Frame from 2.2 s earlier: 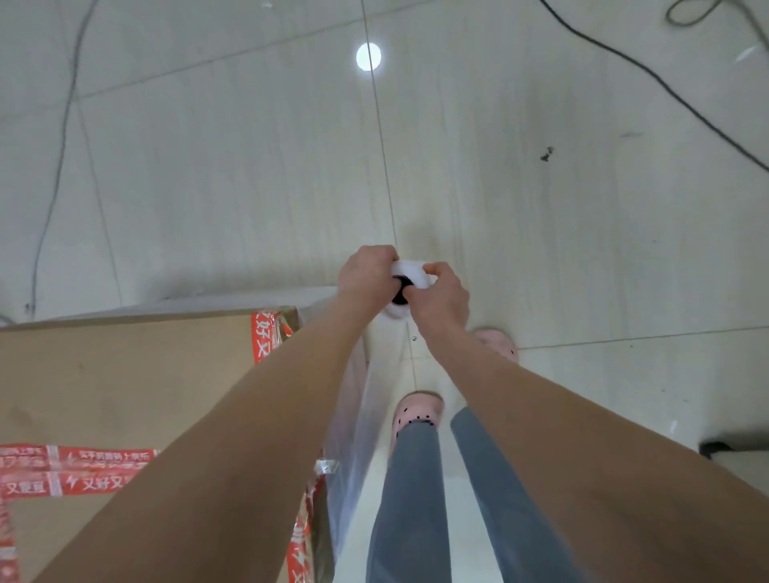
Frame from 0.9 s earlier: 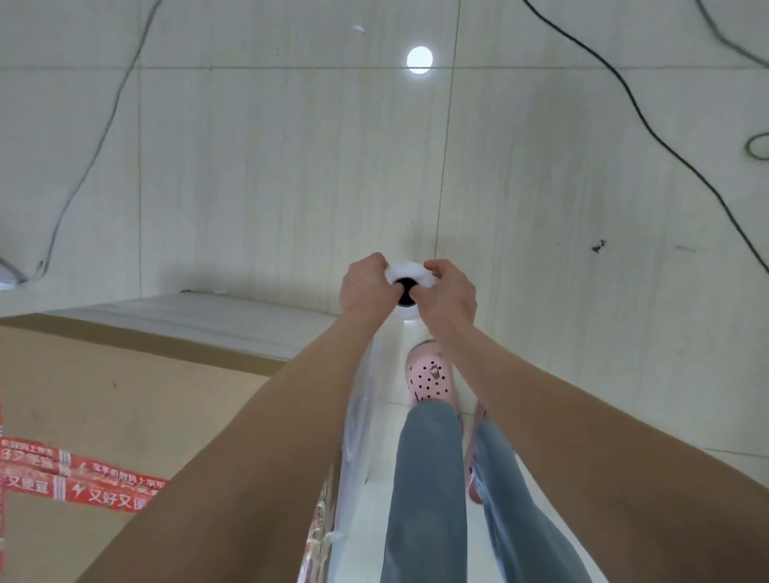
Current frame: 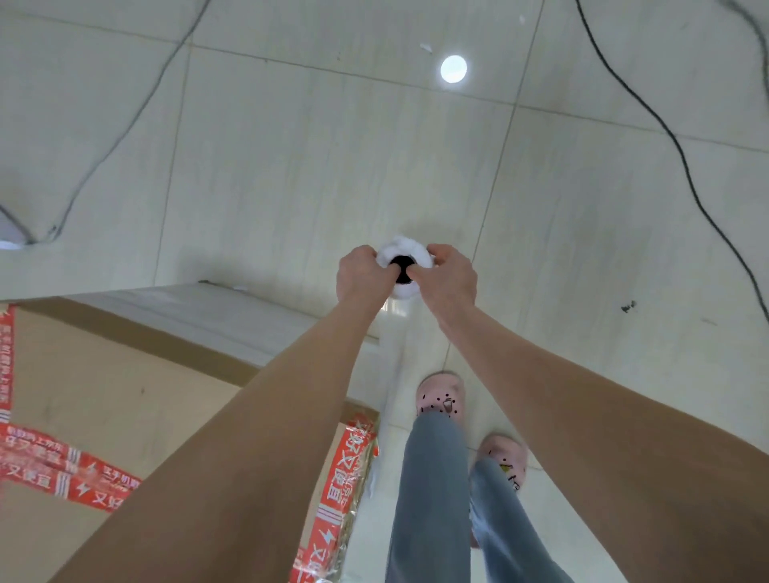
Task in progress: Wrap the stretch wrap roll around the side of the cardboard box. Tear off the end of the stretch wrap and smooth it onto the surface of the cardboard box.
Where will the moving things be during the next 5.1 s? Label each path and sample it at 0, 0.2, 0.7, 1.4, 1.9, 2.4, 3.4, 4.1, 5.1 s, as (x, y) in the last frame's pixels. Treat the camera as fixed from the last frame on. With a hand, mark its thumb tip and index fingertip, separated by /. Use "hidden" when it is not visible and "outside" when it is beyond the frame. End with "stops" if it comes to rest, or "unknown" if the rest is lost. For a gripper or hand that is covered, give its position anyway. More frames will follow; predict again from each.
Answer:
white stretch wrap roll: (404, 269) (405, 252) (419, 234) (424, 211) (427, 200) (432, 189) stops
left hand: (393, 264)/(382, 272) (396, 249)/(384, 264) (402, 220)/(393, 218) (405, 193)/(399, 187) (412, 184)/(406, 181) (418, 191)/(417, 200) (440, 268)/(397, 254) (423, 233)/(399, 225) (438, 238)/(436, 238)
right hand: (411, 266)/(425, 245) (404, 253)/(425, 230) (431, 214)/(423, 194) (431, 188)/(415, 175) (435, 182)/(428, 168) (441, 164)/(447, 151) (478, 228)/(473, 200) (444, 241)/(457, 230) (458, 229)/(470, 228)

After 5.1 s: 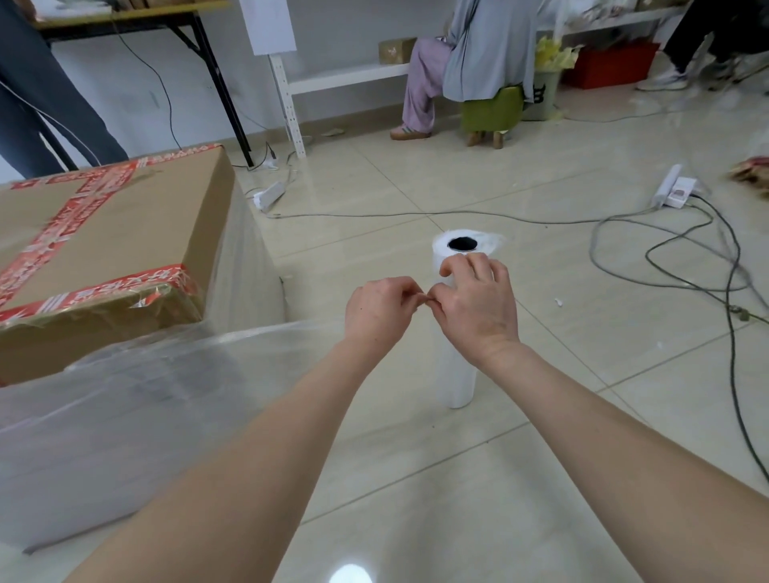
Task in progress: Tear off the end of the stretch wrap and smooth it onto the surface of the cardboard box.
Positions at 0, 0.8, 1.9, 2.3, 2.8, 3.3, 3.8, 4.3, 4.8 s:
left hand: (417, 292)/(417, 300) (402, 295)/(403, 306) (420, 319)/(420, 322) (408, 315)/(409, 324) (428, 350)/(424, 334) (419, 341)/(423, 352) (402, 357)/(402, 332) (411, 354)/(408, 358) (387, 346)/(392, 353)
right hand: (439, 304)/(449, 311) (440, 307)/(444, 320) (439, 317)/(440, 318) (441, 320)/(441, 325) (448, 326)/(449, 323) (435, 337)/(434, 341) (448, 340)/(446, 344) (432, 369)/(419, 338) (442, 346)/(440, 353)

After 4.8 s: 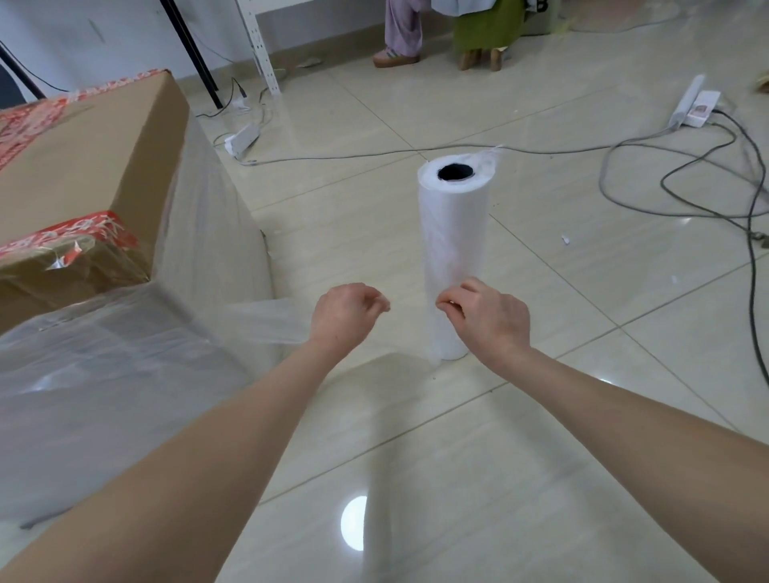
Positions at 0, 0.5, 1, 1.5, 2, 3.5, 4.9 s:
left hand: (381, 298)/(387, 305) (402, 322)/(405, 329) (400, 318)/(398, 321) (400, 341)/(398, 298) (409, 325)/(406, 334) (399, 354)/(398, 303) (418, 362)/(428, 323)
right hand: (442, 295)/(440, 303) (451, 311)/(446, 304) (420, 317)/(417, 318) (449, 313)/(449, 317) (441, 321)/(432, 301) (448, 323)/(448, 325) (437, 331)/(433, 334)

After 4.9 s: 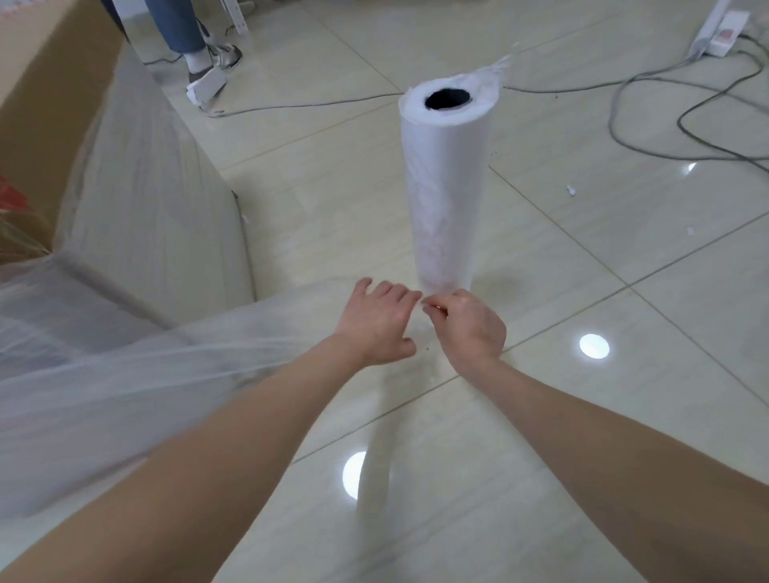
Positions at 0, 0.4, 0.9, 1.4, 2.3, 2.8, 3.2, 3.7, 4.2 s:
left hand: (409, 334)/(419, 290) (346, 285)/(345, 284) (399, 282)/(398, 253) (401, 305)/(395, 301) (417, 301)/(415, 300) (373, 303)/(375, 307) (375, 306)/(376, 311) (382, 313)/(383, 323) (365, 309)/(366, 318)
right hand: (429, 299)/(425, 301) (436, 299)/(431, 303) (431, 302)/(426, 306) (429, 300)/(424, 303) (432, 302)/(426, 306) (427, 306)/(422, 312) (430, 315)/(426, 316) (433, 315)/(435, 320) (421, 320)/(425, 328)

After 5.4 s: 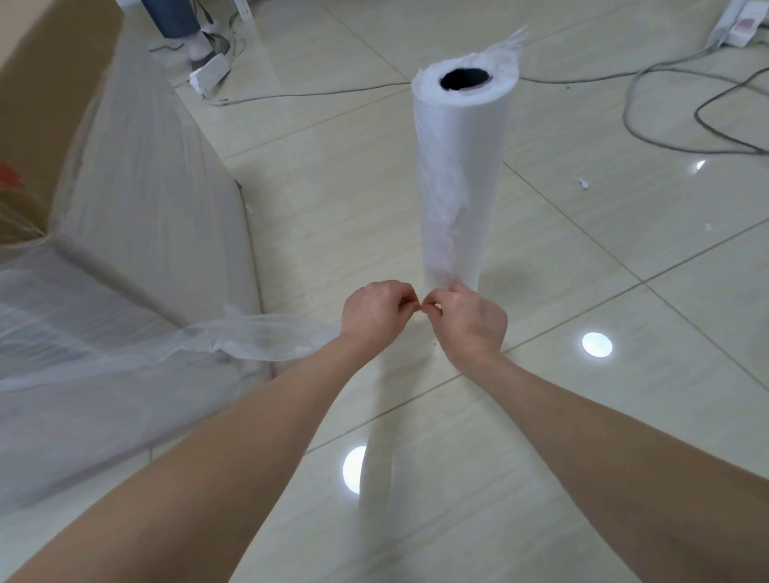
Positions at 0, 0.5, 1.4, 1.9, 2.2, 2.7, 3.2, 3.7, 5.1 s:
white stretch wrap roll: (458, 190) (458, 190) (458, 190) (458, 190) (458, 190) (458, 190) (458, 190) (458, 190) (458, 213)
left hand: (411, 295)/(410, 301) (398, 295)/(391, 275) (404, 301)/(405, 313) (391, 309)/(397, 322) (384, 308)/(391, 319) (396, 297)/(400, 305) (379, 284)/(366, 256) (326, 215)/(328, 193) (438, 29)/(448, 49)
right hand: (431, 296)/(427, 305) (444, 301)/(443, 306) (430, 304)/(422, 309) (423, 315)/(418, 284) (416, 304)/(409, 307) (436, 311)/(427, 321) (409, 322)/(401, 288) (345, 223)/(329, 205) (487, 37)/(481, 54)

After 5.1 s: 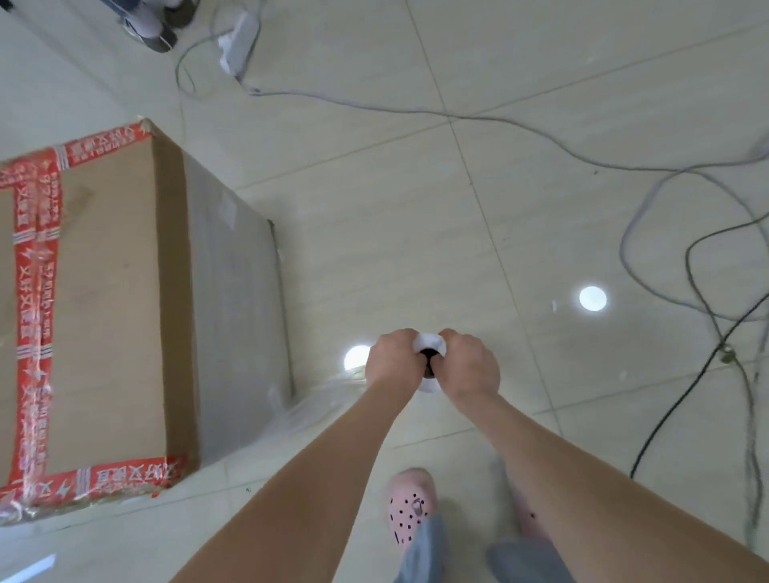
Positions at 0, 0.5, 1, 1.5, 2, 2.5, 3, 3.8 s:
white stretch wrap roll: (429, 363) (424, 271) (429, 250) (422, 257) stops
left hand: (411, 355)/(419, 355) (409, 254)/(415, 258) (399, 279)/(386, 267) (289, 436)/(291, 429) (247, 462)/(238, 461) (239, 455)/(234, 452) (240, 460)/(233, 465) (250, 438)/(251, 434)
right hand: (446, 353)/(443, 351) (442, 248)/(437, 247) (417, 258)/(409, 228) (291, 419)/(281, 402) (266, 454)/(266, 427) (263, 430)/(263, 425) (270, 435)/(273, 435) (271, 431)/(270, 433)

